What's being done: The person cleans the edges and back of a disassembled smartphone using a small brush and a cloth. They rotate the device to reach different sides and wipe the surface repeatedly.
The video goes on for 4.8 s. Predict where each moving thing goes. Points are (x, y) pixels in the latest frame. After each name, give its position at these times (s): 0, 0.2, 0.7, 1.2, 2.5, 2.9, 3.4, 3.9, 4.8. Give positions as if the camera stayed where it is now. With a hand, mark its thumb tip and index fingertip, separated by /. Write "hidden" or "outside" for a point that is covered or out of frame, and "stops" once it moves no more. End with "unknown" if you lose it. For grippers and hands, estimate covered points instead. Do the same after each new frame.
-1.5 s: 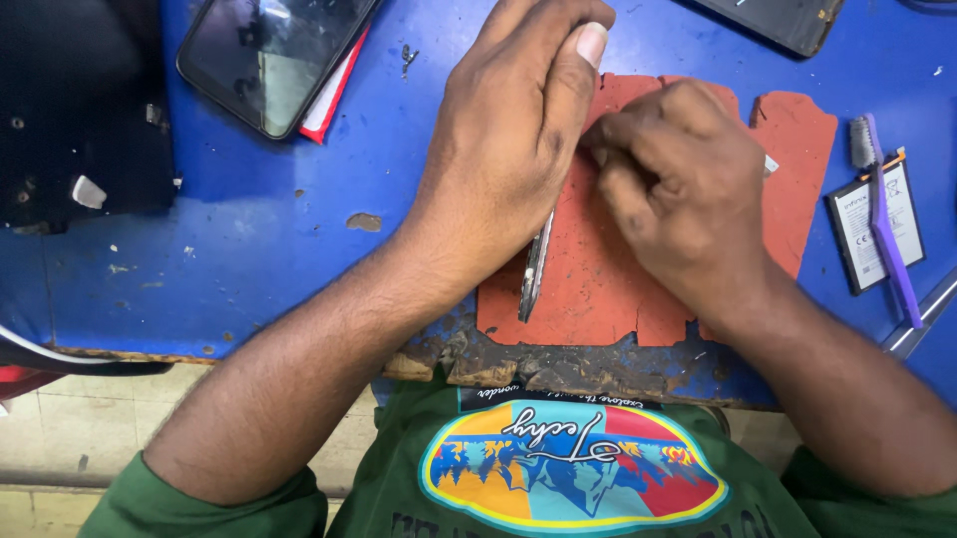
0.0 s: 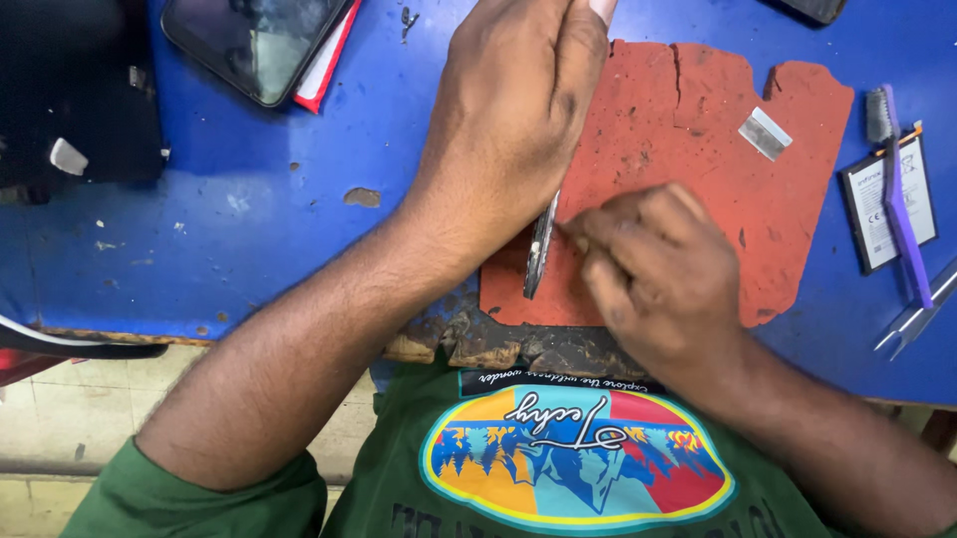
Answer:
black and silver smartphone frame: (547, 221) (543, 226) (551, 225) (564, 212) (736, 95) (740, 99) (757, 146) (750, 201) (747, 239)
small scalpel blade: (561, 226) (550, 265) (552, 281) hidden (705, 184) (704, 189) (705, 190) (701, 204) (701, 216)
left hand: outside/(588, 30) outside/(586, 35) outside/(599, 9) (625, 5)/outside (776, 141)/outside (785, 154)/outside (773, 267)/(746, 60) (751, 314)/(769, 161) (752, 347)/(805, 228)
right hand: (598, 245)/(582, 223) (587, 286)/(572, 261) (593, 287)/(574, 281) (590, 329)/(569, 330) (727, 197)/(735, 178) (721, 204)/(729, 184) (719, 206)/(732, 184) (719, 221)/(729, 197) (716, 229)/(731, 211)

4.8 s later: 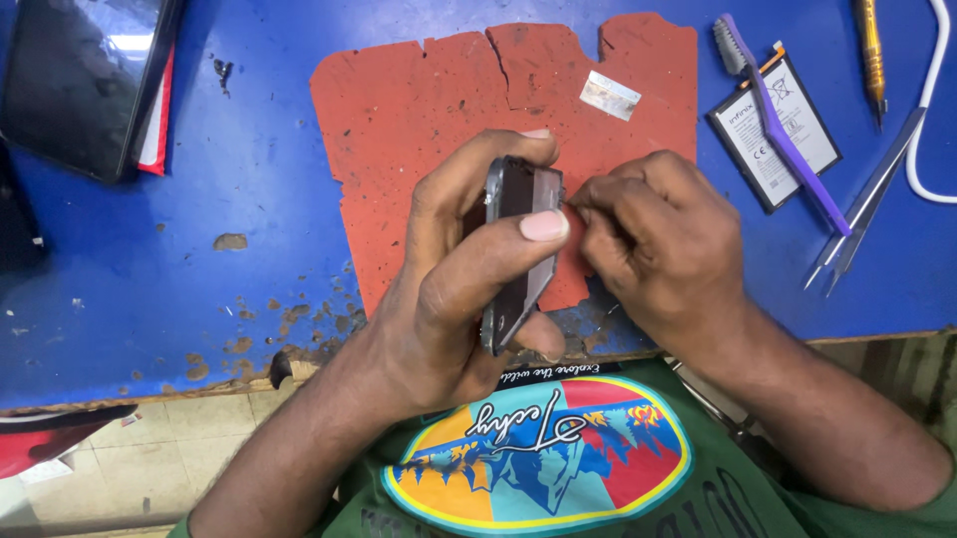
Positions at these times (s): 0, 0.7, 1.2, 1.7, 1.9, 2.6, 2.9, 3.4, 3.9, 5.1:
black and silver smartphone frame: (522, 247) (526, 249) (524, 253) (521, 256) (520, 258) (549, 295) (558, 331) (508, 225) (500, 186) (507, 247)
small scalpel blade: (568, 205) (575, 208) (570, 234) (566, 261) (567, 264) (575, 239) (580, 226) (587, 206) (565, 191) (547, 238)
left hand: (575, 343)/(536, 237) (573, 346)/(537, 239) (573, 343)/(536, 247) (572, 347)/(533, 252) (571, 349)/(534, 253) (586, 401)/(595, 406) (579, 430)/(605, 486) (550, 332)/(493, 193) (541, 314)/(477, 143) (554, 335)/(512, 228)
right hand: (589, 213)/(592, 196) (595, 216)/(597, 200) (587, 248)/(586, 225) (583, 274)/(581, 248) (583, 279)/(578, 253) (579, 285)/(582, 268) (581, 288)/(586, 277) (611, 216)/(603, 197) (591, 204)/(587, 183) (577, 249)/(573, 228)

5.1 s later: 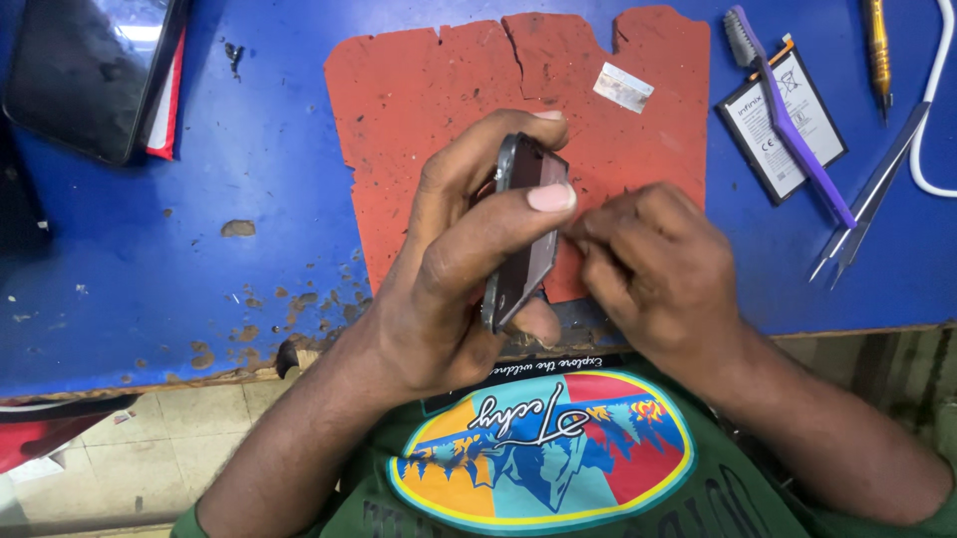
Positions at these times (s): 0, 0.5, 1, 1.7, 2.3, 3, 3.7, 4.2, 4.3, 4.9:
black and silver smartphone frame: (526, 239) (526, 249) (536, 268) (484, 255) (341, 124) (304, 124) (144, 92) (219, 133) (109, 119) (167, 127)
purple toothbrush: (783, 120) (783, 120) (783, 120) (783, 120) (545, 241) (509, 298) (622, 190) (354, 204) (436, 265) (492, 300)
small scalpel blade: (565, 230) (567, 259) (573, 261) (615, 243) (582, 265) stops
left hand: (572, 329)/(534, 219) (571, 334)/(540, 229) (572, 340)/(576, 313) (527, 354)/(436, 251) (110, 75)/outside (56, 111)/outside outside outside outside/(87, 4) outside
right hand: (587, 243)/(584, 222) (584, 271)/(580, 249) (584, 274)/(583, 246) (632, 265)/(627, 242) (626, 265)/(626, 252) (576, 268)/(587, 267) (636, 225)/(641, 218) (466, 266)/(461, 257) (499, 298)/(483, 276) (539, 303)/(545, 290)

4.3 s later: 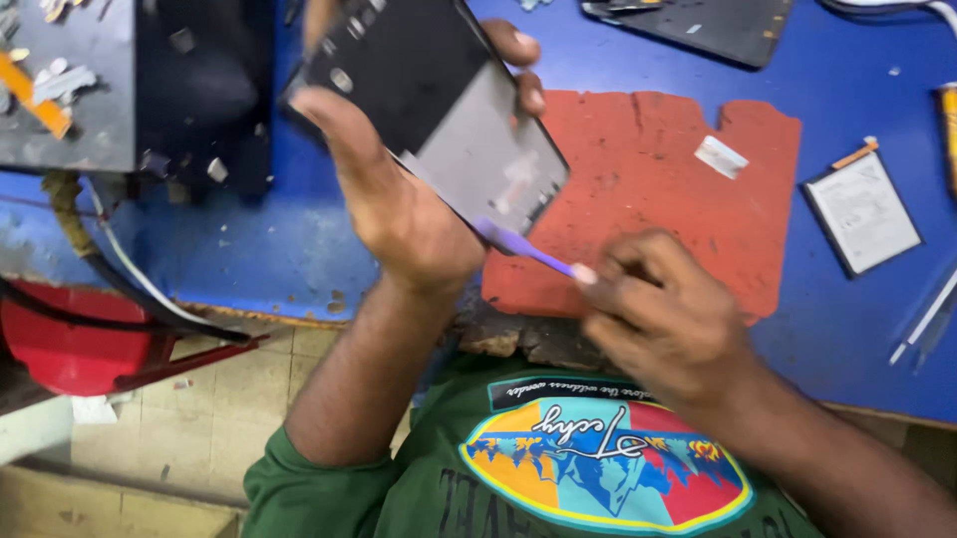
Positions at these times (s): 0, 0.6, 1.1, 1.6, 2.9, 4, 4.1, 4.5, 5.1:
black and silver smartphone frame: (437, 108) (447, 123) (473, 153) (432, 119) (495, 175) (523, 231) (519, 230) (542, 244) (729, 217)
purple toothbrush: (561, 266) (604, 299) (709, 192) (631, 240) (802, 215) (807, 201) stops
small scalpel blade: (688, 274) (688, 274) (688, 274) (688, 274) (688, 274) hidden hidden (721, 259) (745, 227)
left hand: (309, 123)/(446, 51) (307, 127)/(378, 44) (327, 134)/(412, 50) (298, 109)/(385, 26) (393, 188)/(449, 94) (417, 167)/(518, 114) (415, 168)/(515, 116) (447, 180)/(523, 114) (783, 212)/(751, 163)
right hand: (601, 309)/(595, 283) (637, 316)/(646, 303) (705, 223)/(719, 212) (661, 272)/(660, 247) (805, 252)/(818, 244) (685, 301)/(702, 292) (699, 289)/(721, 283) (746, 267)/(752, 247) (766, 248)/(774, 230)

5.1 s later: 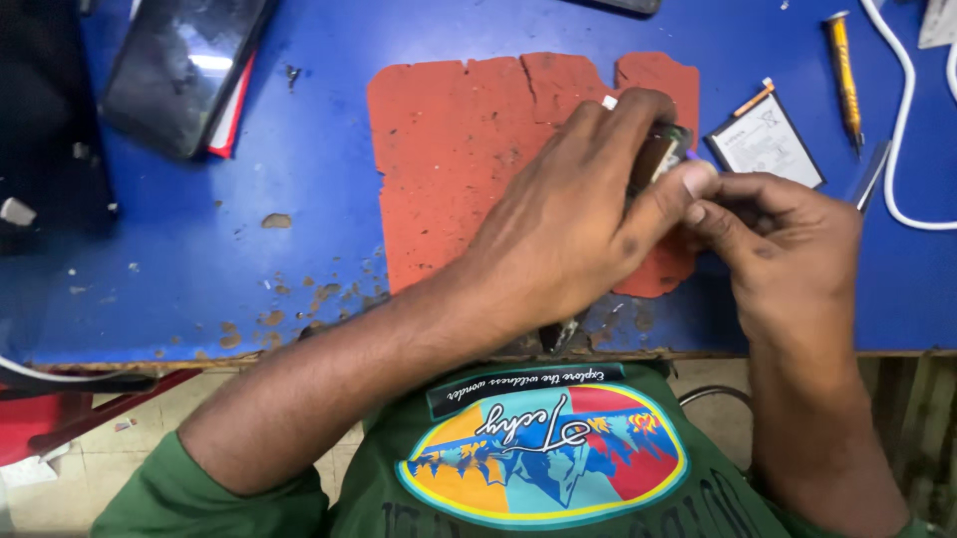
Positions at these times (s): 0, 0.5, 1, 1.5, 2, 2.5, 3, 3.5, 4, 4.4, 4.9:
black and silver smartphone frame: (636, 187) (583, 274) (580, 274) (581, 274) (579, 278) (574, 280) (570, 282) (569, 286) (594, 206) (644, 203) (626, 170)
small scalpel blade: (647, 203) (655, 177) (637, 161) (625, 193) (614, 223) (587, 271) (568, 318) (566, 335) (623, 262) (675, 196) (635, 196)
left hand: (688, 179)/(654, 120) (640, 151)/(639, 120) (629, 144)/(633, 122) (629, 143)/(632, 124) (627, 145)/(625, 124) (626, 133)/(620, 112) (621, 131)/(621, 105) (618, 139)/(618, 112) (637, 149)/(636, 82) (650, 282)/(652, 168) (651, 264)/(616, 128)
right hand: (687, 205)/(693, 184) (673, 185)/(679, 174) (641, 166)/(654, 150) (631, 176)/(645, 161) (619, 229)/(624, 206) (597, 284)/(601, 263) (582, 335)/(583, 310) (598, 341)/(594, 336) (614, 338)/(604, 344) (689, 205)/(692, 202) (649, 207)/(655, 190)

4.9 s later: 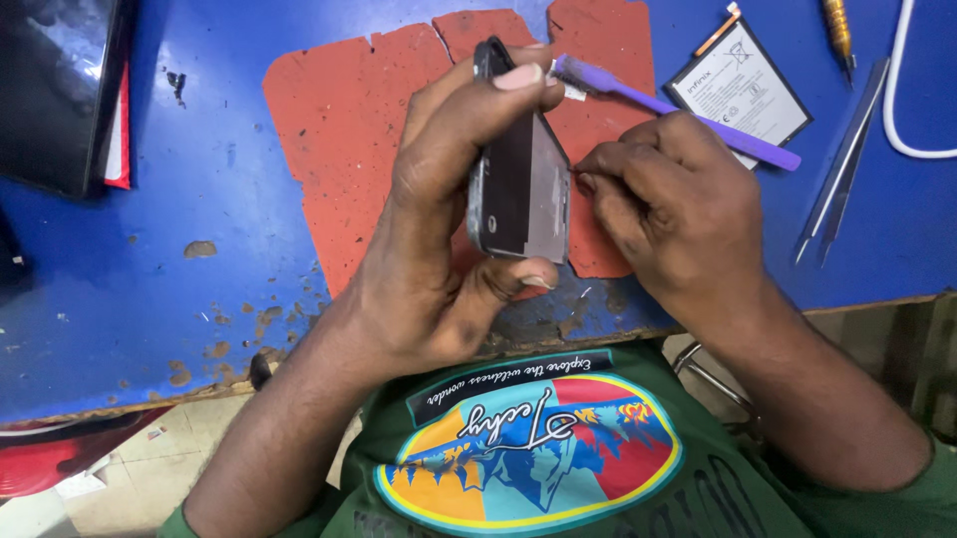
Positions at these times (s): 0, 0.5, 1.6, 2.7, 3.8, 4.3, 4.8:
black and silver smartphone frame: (519, 172) (515, 189) (537, 243) (540, 248) (538, 263) (564, 307) (558, 305)
small scalpel blade: (574, 173) (574, 175) hidden (581, 215) (577, 225) (579, 230) (582, 236)
left hand: (568, 278)/(491, 125) (552, 278)/(497, 150) (580, 311)/(566, 230) (565, 313)/(559, 310) (551, 327)/(551, 323) (554, 402)/(567, 430) (563, 395)/(550, 450)
right hand: (595, 182)/(598, 162) (595, 186)/(603, 169) (582, 237)/(591, 215) (592, 227)/(593, 201) (593, 235)/(591, 208) (596, 269)/(595, 255) (597, 240)/(603, 227)

